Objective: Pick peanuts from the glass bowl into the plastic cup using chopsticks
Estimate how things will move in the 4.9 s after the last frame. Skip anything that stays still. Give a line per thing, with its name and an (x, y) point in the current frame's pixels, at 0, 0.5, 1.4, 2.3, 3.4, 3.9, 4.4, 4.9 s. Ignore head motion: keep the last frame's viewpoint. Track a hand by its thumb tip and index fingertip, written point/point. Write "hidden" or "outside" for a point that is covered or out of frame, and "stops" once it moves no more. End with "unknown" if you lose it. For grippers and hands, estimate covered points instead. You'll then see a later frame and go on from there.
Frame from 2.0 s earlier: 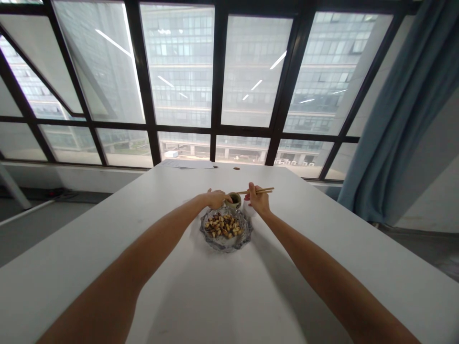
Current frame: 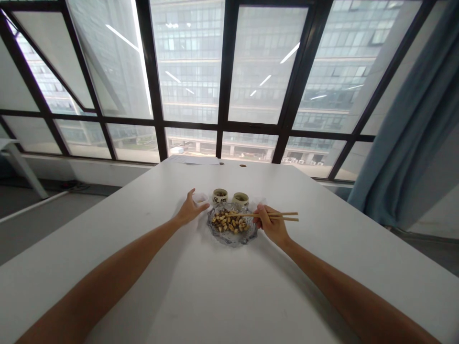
wooden chopsticks: (264, 216) (270, 216) (287, 205) (310, 198) (264, 220) (271, 215) stops
left hand: (208, 204)/(195, 189) (205, 210)/(202, 194) (210, 198)/(202, 185) (258, 213)/(268, 192) (203, 198)/(198, 191) (205, 202)/(197, 192) (207, 205)/(196, 193) (206, 207)/(198, 194)
right hand: (258, 206)/(253, 217) (272, 204)/(263, 214) (286, 193)/(276, 203) (312, 182)/(300, 197) (253, 215)/(259, 226) (261, 205)/(260, 218) (266, 203)/(264, 214) (278, 204)/(270, 214)

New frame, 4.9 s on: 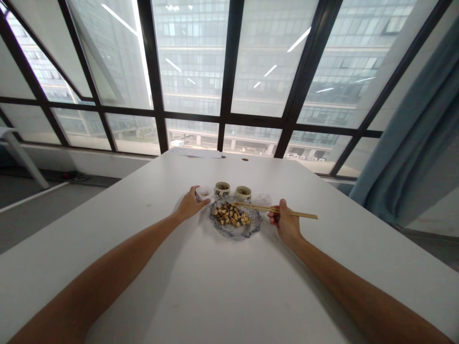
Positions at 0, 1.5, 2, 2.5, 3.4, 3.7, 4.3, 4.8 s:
wooden chopsticks: (277, 210) (285, 208) (262, 190) (271, 195) (277, 214) (275, 216) (272, 225) (273, 223)
left hand: (209, 200)/(200, 187) (224, 193)/(222, 177) (224, 196)/(227, 179) (224, 195)/(223, 180) (206, 201)/(195, 187) (206, 202)/(197, 189) (207, 202)/(198, 189) (205, 201)/(199, 186)
right hand: (283, 198)/(273, 208) (286, 196)/(274, 204) (258, 180)/(252, 188) (263, 184)/(259, 197) (280, 201)/(269, 210) (280, 203)/(268, 213) (264, 218)/(259, 224) (267, 214)/(261, 221)

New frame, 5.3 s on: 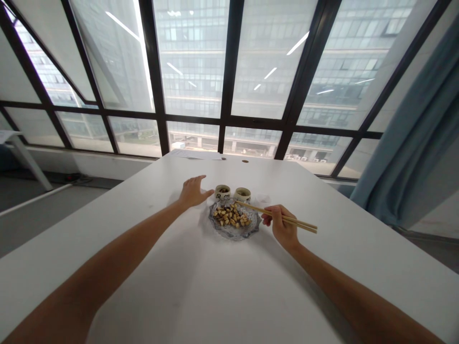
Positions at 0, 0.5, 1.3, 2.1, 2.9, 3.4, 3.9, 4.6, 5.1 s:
wooden chopsticks: (277, 216) (264, 191) (271, 200) (277, 209) (273, 216) (278, 214) (278, 215) (241, 194) (258, 206)
left hand: (212, 190)/(206, 176) (225, 197)/(224, 179) (229, 192)/(225, 183) (219, 192)/(217, 185) (205, 206)/(200, 189) stops
right hand: (273, 206)/(264, 212) (260, 183)/(254, 189) (263, 189)/(259, 201) (277, 195)/(267, 208) (282, 205)/(269, 214) (290, 200)/(277, 212) (287, 201)/(274, 213) (234, 183)/(230, 194) (240, 200)/(241, 213)

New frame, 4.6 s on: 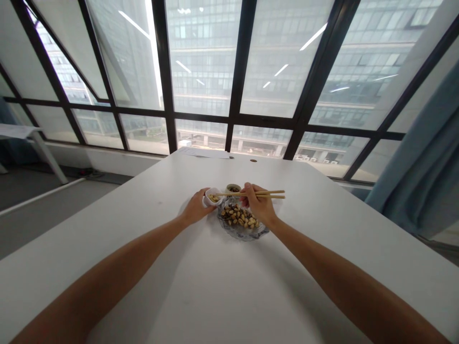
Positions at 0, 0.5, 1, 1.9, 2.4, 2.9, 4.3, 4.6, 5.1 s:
wooden chopsticks: (252, 194) (270, 207) (264, 206) (266, 202) (284, 197) (307, 192) (325, 194) (326, 189) (289, 200)
left hand: (216, 206)/(211, 189) (215, 205)/(211, 189) (215, 206)/(211, 189) (215, 205)/(211, 189) (215, 202)/(206, 187) (255, 198)/(252, 184) (274, 209)/(277, 191) (266, 201)/(270, 188) (213, 189)/(209, 183)
right hand: (245, 182)/(240, 194) (251, 200)/(252, 213) (246, 200)/(248, 213) (250, 195)/(249, 207) (286, 182)/(278, 195) (311, 176)/(298, 190) (328, 178)/(318, 193) (330, 171)/(313, 187) (270, 197)/(272, 210)

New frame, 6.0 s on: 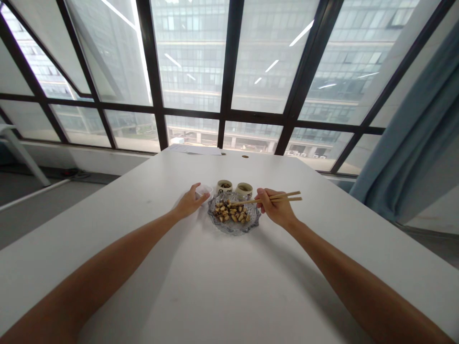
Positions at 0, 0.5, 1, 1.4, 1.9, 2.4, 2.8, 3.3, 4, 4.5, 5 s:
wooden chopsticks: (267, 200) (268, 205) (267, 203) (275, 199) (277, 213) (279, 234) (271, 187) (268, 187) (274, 195) (272, 211) (272, 215)
right hand: (257, 190)/(256, 202) (251, 200)/(259, 213) (253, 196)/(257, 210) (273, 187)/(265, 199) (285, 199)/(271, 209) (265, 227)/(256, 230) (272, 178)/(261, 186) (262, 176)/(257, 188) (268, 182)/(263, 196) (279, 201)/(267, 209) (267, 205)/(262, 212)

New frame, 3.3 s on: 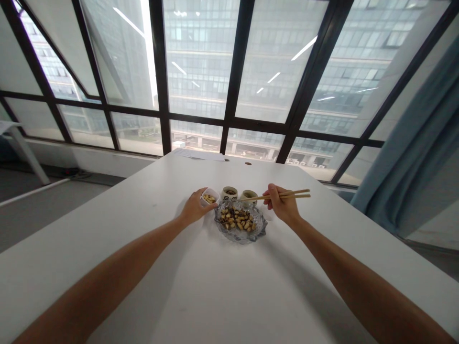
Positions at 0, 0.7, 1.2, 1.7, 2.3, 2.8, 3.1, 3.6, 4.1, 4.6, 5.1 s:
wooden chopsticks: (275, 196) (281, 205) (279, 221) (279, 225) (278, 238) (284, 205) (271, 196) (262, 200) (271, 214) (272, 221) (269, 212)
left hand: (216, 204)/(209, 189) (216, 204)/(209, 189) (215, 203)/(208, 190) (215, 203)/(207, 190) (214, 202)/(205, 187) (227, 194)/(225, 178) (233, 198)/(233, 181) (229, 202)/(231, 182) (221, 194)/(218, 186) (214, 186)/(215, 184) (216, 200)/(207, 185)
right hand: (269, 185)/(263, 196) (277, 192)/(270, 205) (286, 210)/(273, 218) (275, 214)/(268, 221) (266, 231)/(260, 231) (283, 195)/(274, 200) (266, 189)/(261, 195) (255, 192)/(251, 199) (267, 203)/(259, 208) (268, 207)/(255, 214) (255, 203)/(254, 216)

